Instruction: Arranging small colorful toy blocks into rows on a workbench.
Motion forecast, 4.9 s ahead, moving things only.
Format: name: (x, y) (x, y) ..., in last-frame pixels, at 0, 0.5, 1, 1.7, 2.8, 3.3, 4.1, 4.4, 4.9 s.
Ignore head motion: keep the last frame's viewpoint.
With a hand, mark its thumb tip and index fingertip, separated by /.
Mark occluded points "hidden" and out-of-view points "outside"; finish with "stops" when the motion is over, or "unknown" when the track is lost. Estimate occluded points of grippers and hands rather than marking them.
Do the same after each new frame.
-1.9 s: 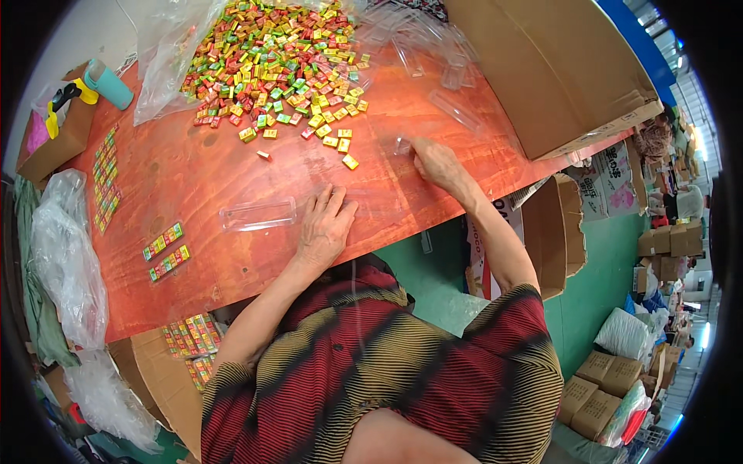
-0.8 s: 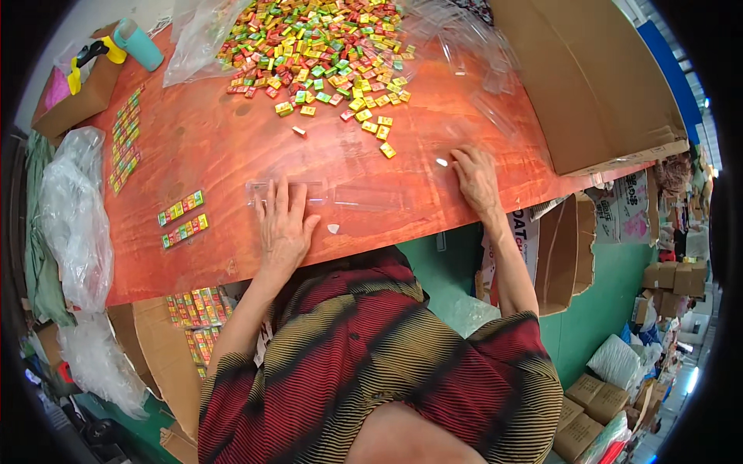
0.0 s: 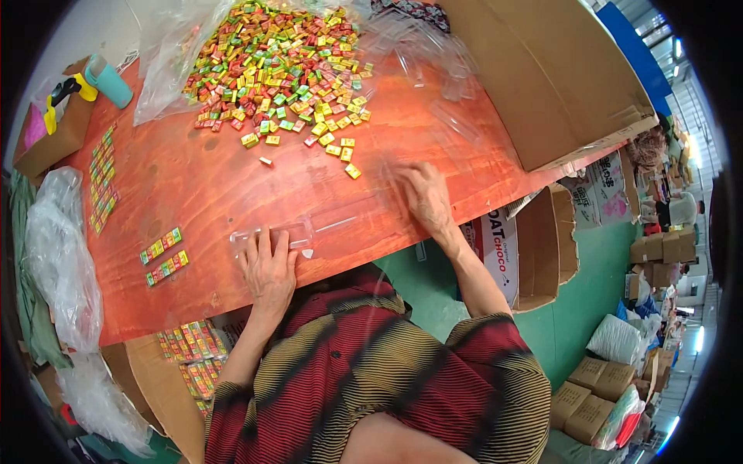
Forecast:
clear plastic tray: (395, 181) (440, 156) (411, 154) stops
row of colorful toy blocks: hidden hidden hidden hidden hidden hidden (270, 170) (272, 169) (283, 157)
left hand: (294, 254)/(284, 233) (288, 250)/(285, 235) (291, 247)/(286, 232) (288, 206)/(276, 183) (248, 162)/(245, 151) (280, 178)/(270, 167) (272, 181)/(261, 171) (283, 175)/(270, 156) (296, 166)/(287, 150)
right hand: (413, 181)/(408, 172) (459, 158)/(454, 149) (433, 173)/(428, 161) (368, 175)/(367, 151) (262, 148)/(254, 143) (276, 147)/(279, 139) (296, 154)/(289, 149) (298, 146)/(297, 135) (308, 154)/(312, 146)

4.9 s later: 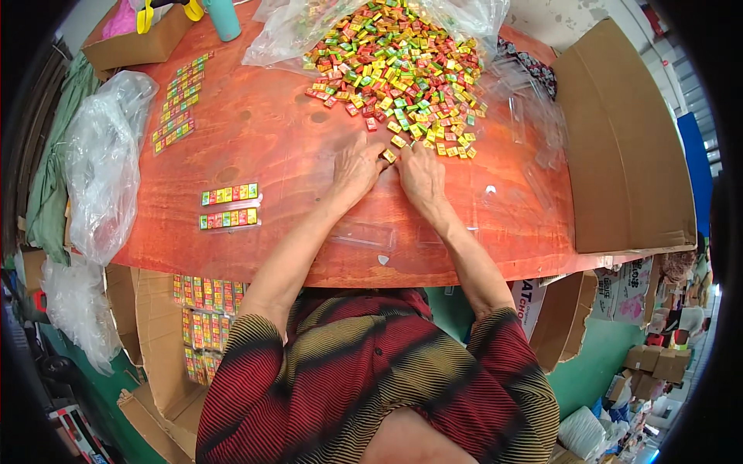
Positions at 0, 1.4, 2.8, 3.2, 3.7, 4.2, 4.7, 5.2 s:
row of colorful toy blocks: (377, 155) (375, 167) (385, 174) stops
left hand: (387, 169)/(384, 150) (383, 182)/(381, 154) (381, 184)/(383, 166) (380, 183)/(383, 165) unknown
right hand: (403, 163)/(408, 157) (423, 160)/(424, 146) (412, 183)/(417, 166) (438, 185)/(442, 174) (425, 156)/(423, 152) (420, 145)/(422, 142) (418, 154)/(421, 144) (419, 182)/(420, 165)

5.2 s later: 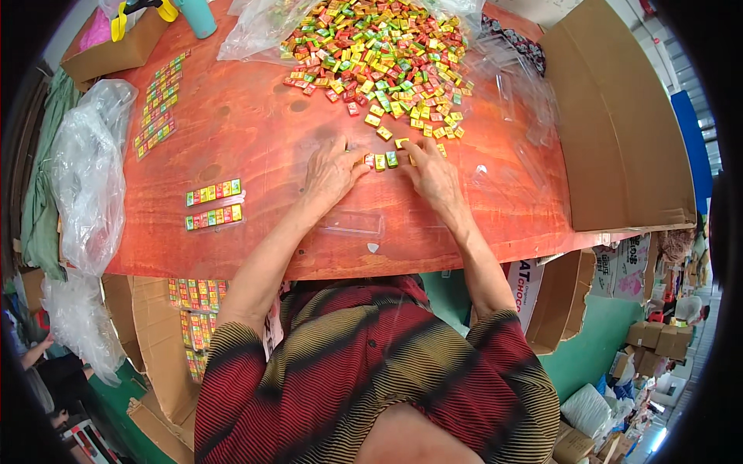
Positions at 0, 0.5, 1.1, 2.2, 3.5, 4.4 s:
clear plastic tray: (349, 224) (349, 224) (349, 224) (349, 224) (330, 217) (326, 222)
row of colorful toy blocks: (371, 161) (367, 160) (376, 162) (348, 222) (332, 217) (325, 221)
left hand: (367, 172)/(368, 155) (365, 170)/(365, 152) (378, 166)/(381, 151) (346, 230)/(343, 211) (346, 253)/(335, 210) (314, 103)/(303, 80)
right hand: (407, 165)/(407, 148) (398, 170)/(396, 148) (399, 165)/(397, 144) (371, 234)/(370, 210) (359, 262)/(367, 216) (367, 120)/(365, 94)

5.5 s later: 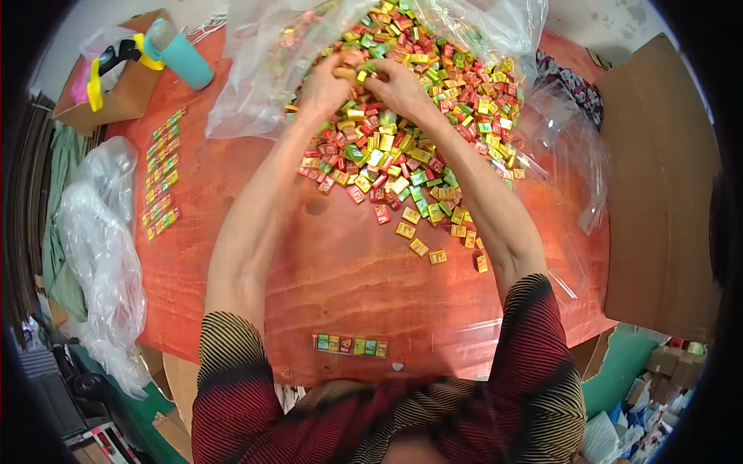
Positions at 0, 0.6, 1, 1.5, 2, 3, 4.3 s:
left hand: (351, 68)/(349, 60) (410, 178)/(421, 158) (376, 247)/(392, 223) (380, 328)/(369, 300) (353, 308)/(347, 288) (367, 263)/(367, 243) (355, 259)/(355, 231)
right hand: (367, 85)/(362, 73) (434, 183)/(421, 170) (437, 214)/(422, 193) (335, 275)/(322, 252) (393, 245)/(385, 235) (397, 278)/(400, 258) (370, 265)/(369, 246)

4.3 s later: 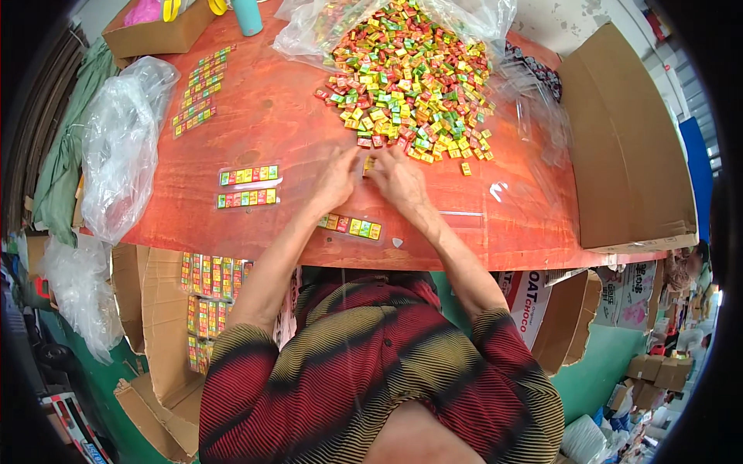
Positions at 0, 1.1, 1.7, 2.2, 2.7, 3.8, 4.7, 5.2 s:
row of colorful toy blocks: (366, 167) (351, 171) (372, 172) (394, 179) (398, 179) (401, 180) (395, 183) (394, 182)
left hand: (359, 175)/(362, 151) (353, 187)/(350, 162) (381, 186)/(379, 163) (396, 190)/(396, 174) (401, 192)/(401, 173) (403, 193)/(403, 177) (396, 193)/(398, 177) (392, 190)/(392, 175)
right hand: (374, 174)/(375, 156) (382, 172)/(378, 162) (407, 178)/(404, 165) (407, 186)/(415, 179) (426, 177)/(430, 174) (423, 147)/(427, 139) (430, 196)/(436, 184) (412, 196)/(414, 184)

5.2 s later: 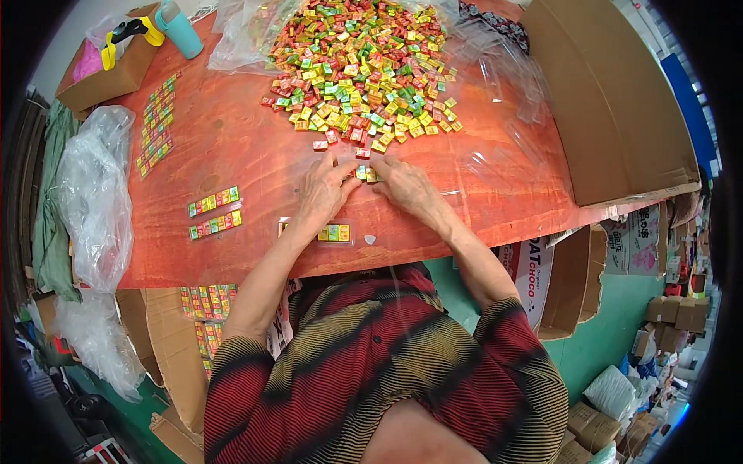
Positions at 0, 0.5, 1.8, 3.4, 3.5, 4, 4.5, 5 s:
clear plastic tray: (315, 231) (315, 231) (315, 231) (248, 241) (250, 236) (240, 240) stops
clear plastic tray: (429, 206) (429, 206) (429, 206) (426, 205) (428, 206) (412, 205) (364, 227) (364, 227)
row of colorful toy blocks: (316, 231) (316, 231) (316, 231) (248, 241) (251, 236) (240, 240) stops
left hand: (359, 182)/(357, 166) (358, 184)/(356, 168) (356, 186)/(354, 160) (272, 260)/(232, 242) (271, 258)/(234, 238) (393, 251)/(388, 220) (353, 185)/(349, 155) (366, 188)/(364, 169)
right hand: (382, 183)/(382, 170) (386, 157)/(383, 146) (388, 187)/(380, 160) (434, 197)/(430, 183) (441, 198)/(437, 184) (436, 218)/(435, 201) (393, 184)/(385, 158) (386, 189)/(377, 168)

